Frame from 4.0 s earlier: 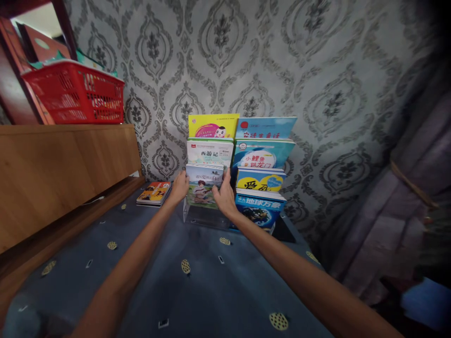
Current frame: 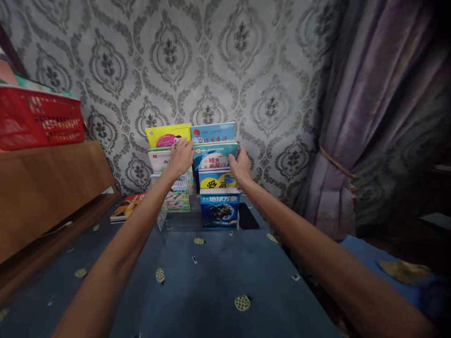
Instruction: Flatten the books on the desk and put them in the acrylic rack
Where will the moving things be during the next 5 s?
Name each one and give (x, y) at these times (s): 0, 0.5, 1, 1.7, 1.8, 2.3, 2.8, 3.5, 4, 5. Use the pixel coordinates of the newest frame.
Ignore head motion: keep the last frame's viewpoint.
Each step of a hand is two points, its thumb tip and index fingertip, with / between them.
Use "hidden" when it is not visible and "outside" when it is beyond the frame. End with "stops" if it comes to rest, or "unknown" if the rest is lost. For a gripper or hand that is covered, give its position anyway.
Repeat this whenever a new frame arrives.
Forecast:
left hand: (192, 151)/(195, 144) (131, 201)/(135, 196) (133, 220)/(129, 212) (137, 218)/(137, 216) (137, 217)/(136, 216) (132, 218)/(136, 217) (146, 193)/(151, 188) (159, 199)/(159, 186) (160, 198)/(160, 186) (140, 216)/(136, 210)
right hand: (229, 153)/(232, 141) (195, 246)/(184, 236) (185, 273)/(176, 267) (187, 275)/(178, 267) (187, 276)/(178, 267) (186, 276)/(177, 268) (179, 214)/(189, 199) (178, 194)/(181, 189) (176, 195)/(179, 191) (175, 254)/(172, 238)

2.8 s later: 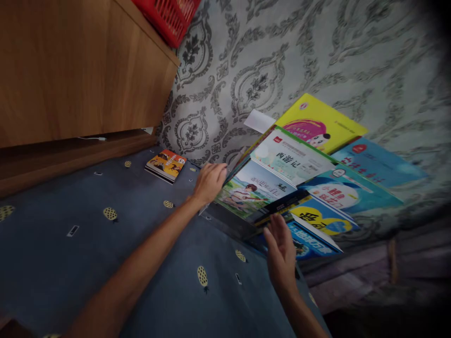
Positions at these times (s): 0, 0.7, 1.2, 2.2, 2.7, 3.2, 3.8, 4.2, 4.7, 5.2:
orange illustrated paperback book: (166, 163) (166, 163) (166, 163) (166, 163) (169, 161) (169, 168) (169, 177) (167, 194) (165, 222) (216, 290)
left hand: (222, 170)/(227, 166) (232, 186)/(239, 170) (234, 186)/(239, 171) (179, 181)/(176, 170) (177, 177)/(172, 174) unknown
right hand: (264, 229)/(275, 214) (267, 200)/(267, 193) (265, 201)/(266, 195) (226, 263)/(228, 241) (225, 260)/(221, 242) (226, 260)/(222, 242) (226, 260)/(221, 243) (225, 260)/(220, 244) (225, 261)/(218, 247) (243, 265)/(232, 254)

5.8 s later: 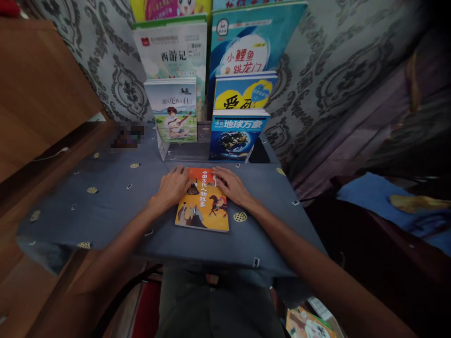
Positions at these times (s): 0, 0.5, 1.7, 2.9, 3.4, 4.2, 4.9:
left hand: (193, 180)/(188, 176) (197, 179)/(198, 171) (205, 230)/(216, 216) (205, 229)/(217, 214) (205, 230)/(216, 216) (175, 219)/(183, 207) (177, 219)/(184, 209)
right hand: (217, 180)/(209, 173) (217, 179)/(210, 172) (218, 180)/(211, 173) (212, 180)/(207, 172) (223, 211)/(213, 198) (200, 247)/(186, 233) (221, 250)/(209, 237)

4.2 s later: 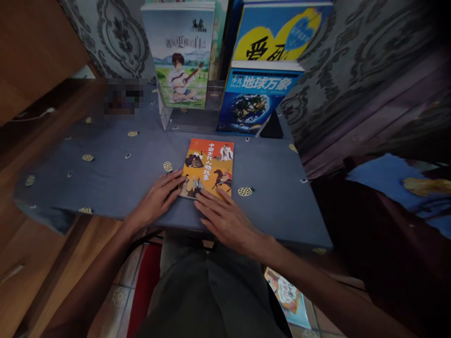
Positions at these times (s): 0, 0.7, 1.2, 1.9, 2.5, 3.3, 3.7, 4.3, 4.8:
orange illustrated paperback book: (209, 168) (209, 168) (209, 168) (213, 175) (218, 163) (219, 129) (215, 124) (211, 127) (208, 172)
left hand: (179, 191)/(187, 179) (181, 190)/(188, 181) (195, 187)/(195, 173) (193, 160)/(187, 151) (202, 149)/(200, 140) (195, 76)/(200, 95) (185, 73)/(202, 93) (172, 101)/(189, 109) (178, 174)/(187, 155)
right hand: (203, 218)/(190, 205) (226, 221)/(213, 208) (231, 153)/(222, 144) (223, 161)/(221, 148) (234, 150)/(225, 151) (247, 118)/(232, 112) (242, 115)/(231, 105) (234, 134)/(222, 120) (229, 182)/(215, 171)

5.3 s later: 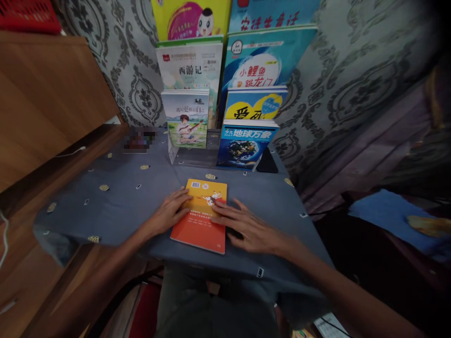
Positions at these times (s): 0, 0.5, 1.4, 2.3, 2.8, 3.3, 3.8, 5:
orange illustrated paperback book: (202, 214) (203, 213) (203, 213) (203, 213) (203, 212) (204, 226) (209, 226) (209, 190)
left hand: (189, 209)/(193, 198) (193, 196)/(198, 194) (208, 199)/(226, 196) (197, 244)/(222, 250) (180, 243)/(188, 224) (183, 265)/(188, 235) (182, 258)/(187, 227) (203, 156)/(205, 171)
right hand: (225, 233)/(209, 219) (216, 202)/(210, 193) (232, 187)/(224, 177) (221, 200)/(217, 187) (216, 258)/(203, 243) (224, 268)/(210, 247) (234, 251)/(222, 235) (231, 180)/(224, 184)

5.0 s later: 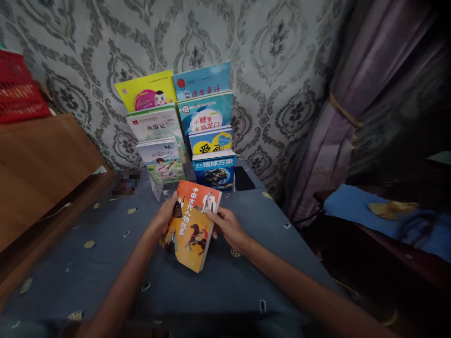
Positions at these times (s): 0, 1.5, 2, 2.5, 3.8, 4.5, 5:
orange illustrated paperback book: (192, 223) (188, 234) (184, 236) (183, 237) (187, 237) stops
left hand: (180, 192)/(187, 204) (174, 222)/(178, 219) (173, 223)/(178, 220) (174, 223)/(178, 221) (175, 223)/(181, 216) stops
right hand: (205, 210)/(203, 214) (172, 280)/(168, 268) (163, 276)/(164, 269) (165, 272)/(162, 272) (205, 288)/(193, 271) (195, 278)/(188, 272) (196, 280)/(190, 274)

